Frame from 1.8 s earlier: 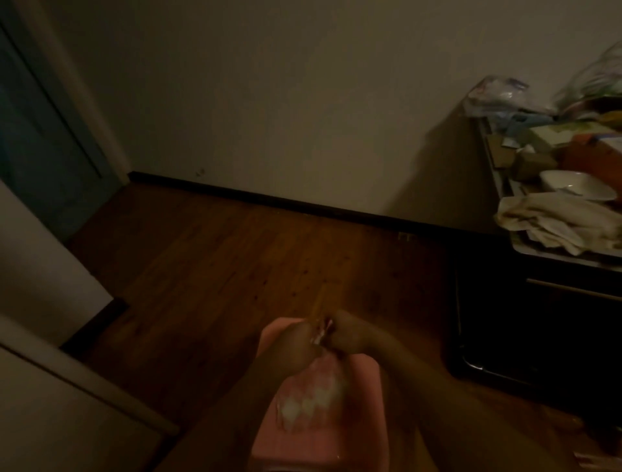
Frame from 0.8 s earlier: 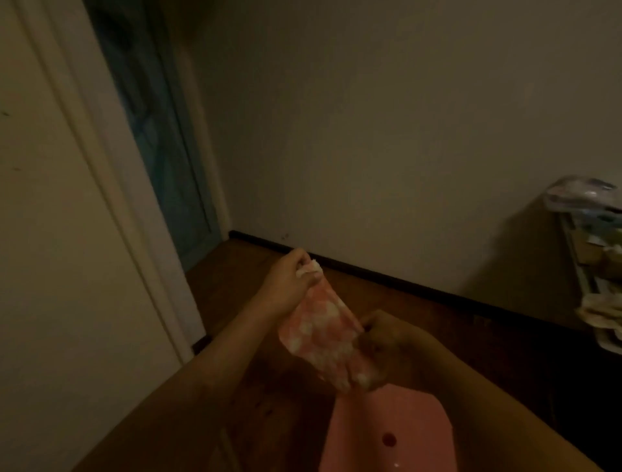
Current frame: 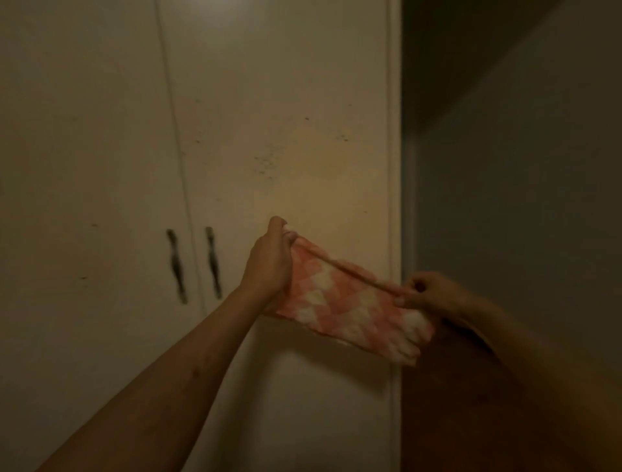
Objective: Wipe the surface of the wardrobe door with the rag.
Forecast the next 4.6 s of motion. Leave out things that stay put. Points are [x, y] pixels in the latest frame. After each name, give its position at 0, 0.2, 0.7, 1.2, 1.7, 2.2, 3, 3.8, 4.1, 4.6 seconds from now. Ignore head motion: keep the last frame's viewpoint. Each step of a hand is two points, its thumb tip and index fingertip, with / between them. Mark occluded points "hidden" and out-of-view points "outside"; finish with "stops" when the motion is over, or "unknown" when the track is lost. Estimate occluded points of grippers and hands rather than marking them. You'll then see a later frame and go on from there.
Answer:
pink and white patterned rag: [346, 304] [290, 278] [141, 213] [59, 120] [37, 64] [45, 72] [46, 77] [48, 70] stops
left hand: [292, 230]/[288, 232] [213, 211]/[211, 216] outside/[23, 179] outside outside outside [14, 79]/outside [9, 68]/outside [26, 82]/[8, 34] [24, 81]/[11, 33]
right hand: [396, 304]/[409, 299] [337, 264]/[349, 257] [223, 168]/[216, 162] [136, 82]/[124, 82] [97, 43]/[98, 29] [77, 59]/[100, 51] [59, 85]/[55, 41] [60, 83]/[54, 30] [65, 83]/[46, 33] [58, 81]/[47, 31]

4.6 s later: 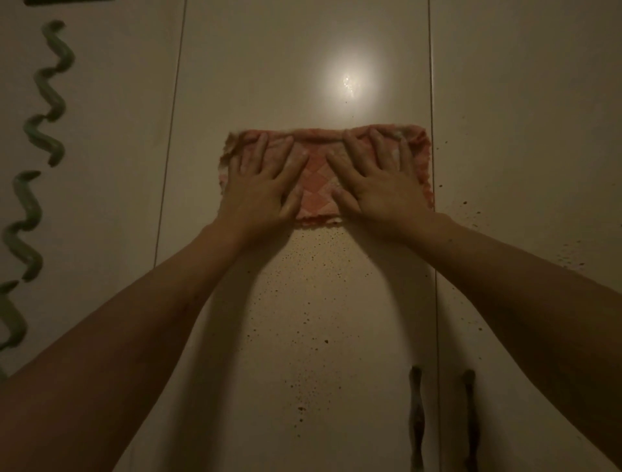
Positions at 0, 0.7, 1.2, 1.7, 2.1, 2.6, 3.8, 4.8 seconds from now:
pink and white patterned rag: [321, 177] [309, 233] [306, 272] [308, 183] [307, 172] [287, 249] [261, 239] [248, 353]
left hand: [302, 188]/[302, 149] [286, 241]/[285, 198] [281, 279]/[282, 236] [285, 190]/[283, 150] [283, 179]/[282, 141] [260, 257]/[258, 215] [234, 246]/[237, 210] [217, 363]/[219, 317]
right hand: [333, 187]/[332, 144] [323, 248]/[326, 203] [321, 287]/[322, 243] [320, 190]/[323, 150] [319, 179]/[323, 139] [299, 257]/[301, 215] [274, 249]/[276, 210] [267, 370]/[264, 327]

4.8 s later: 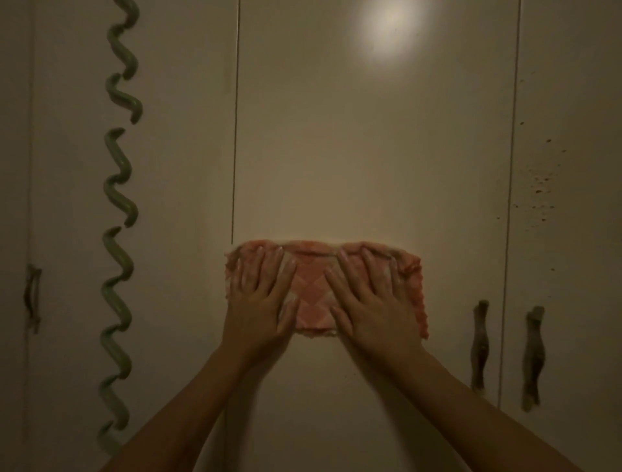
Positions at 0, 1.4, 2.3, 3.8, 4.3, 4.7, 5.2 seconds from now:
pink and white patterned rag: [319, 289] [352, 247] [362, 422] [303, 297] [298, 384] [299, 351] [321, 185]
left hand: [292, 297]/[291, 259] [328, 254]/[323, 218] [347, 426]/[345, 383] [291, 305]/[286, 266] [284, 395]/[278, 356] [286, 360]/[281, 320] [312, 192]/[303, 155]
right hand: [337, 304]/[333, 267] [368, 255]/[369, 218] [379, 441]/[366, 393] [312, 309]/[308, 270] [312, 400]/[299, 356] [312, 367]/[303, 323] [326, 196]/[327, 158]

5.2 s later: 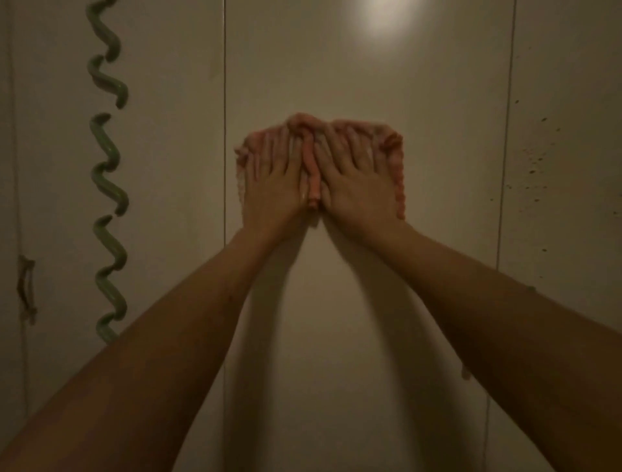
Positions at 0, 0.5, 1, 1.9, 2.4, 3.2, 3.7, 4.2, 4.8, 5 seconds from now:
pink and white patterned rag: [314, 169] [319, 210] [340, 360] [358, 251] [420, 143] [520, 30] [518, 111] [511, 223] [522, 206] [533, 150]
left hand: [305, 176]/[295, 138] [308, 219]/[301, 183] [327, 372]/[320, 329] [347, 260]/[341, 223] [414, 150]/[402, 105] [515, 36]/outside [511, 115]/[509, 65] [500, 231]/[495, 186] [519, 212]/[507, 165] [525, 156]/[518, 111]
right hand: [319, 180]/[319, 141] [328, 220]/[327, 181] [352, 376]/[341, 329] [361, 260]/[358, 221] [422, 152]/[426, 106] [519, 42]/outside [523, 119]/[535, 67] [520, 232]/[520, 187] [529, 215]/[530, 168] [546, 156]/[542, 110]

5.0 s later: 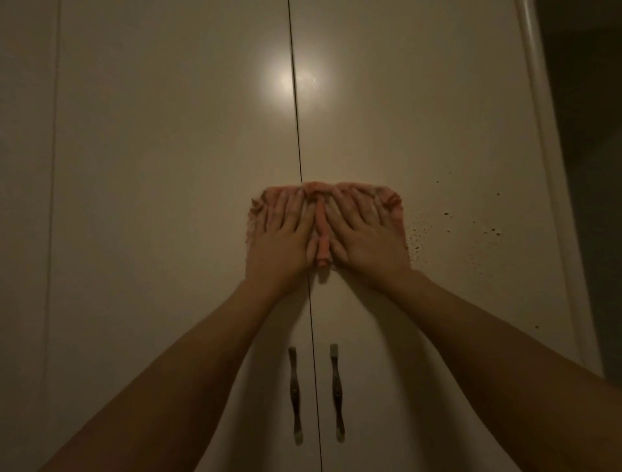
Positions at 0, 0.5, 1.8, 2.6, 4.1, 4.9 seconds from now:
pink and white patterned rag: [324, 229] [325, 183] [372, 208] [405, 205] [465, 167] [504, 299]
left hand: [317, 234]/[311, 199] [318, 191]/[311, 156] [368, 214]/[358, 177] [402, 211]/[392, 173] [462, 172]/[453, 134] [506, 310]/[485, 265]
right hand: [328, 235]/[327, 199] [329, 191]/[329, 156] [374, 216]/[371, 180] [408, 217]/[408, 178] [464, 178]/[464, 138] [502, 307]/[505, 263]

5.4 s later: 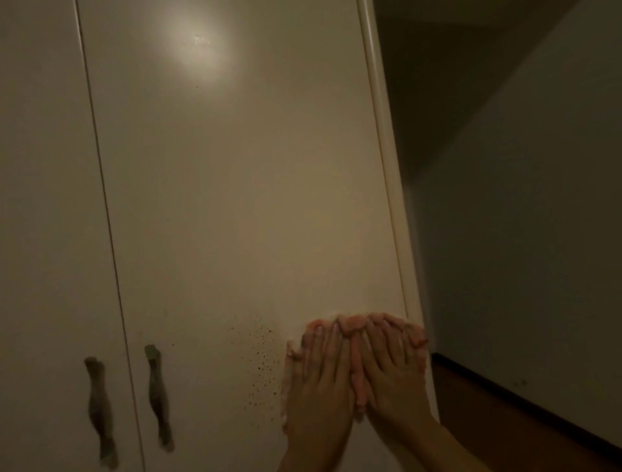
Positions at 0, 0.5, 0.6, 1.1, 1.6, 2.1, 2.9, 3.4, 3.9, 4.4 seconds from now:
pink and white patterned rag: [356, 368] [317, 232] [298, 199] [261, 221] [269, 379] [279, 414] [270, 215] [319, 315] [365, 412] [361, 301]
left hand: [352, 389]/[340, 335] [307, 245]/[300, 206] [289, 212]/[282, 173] [251, 230]/[240, 190] [258, 394]/[247, 346] [266, 430]/[256, 376] [264, 227]/[251, 187] [307, 329]/[300, 287] [356, 431]/[349, 373] [360, 317]/[346, 271]
right hand: [355, 373]/[357, 325] [313, 246]/[321, 198] [294, 216]/[304, 166] [264, 234]/[266, 190] [276, 383]/[269, 339] [287, 416]/[277, 372] [273, 229]/[272, 187] [321, 320]/[319, 279] [363, 410]/[367, 365] [359, 307]/[362, 264]

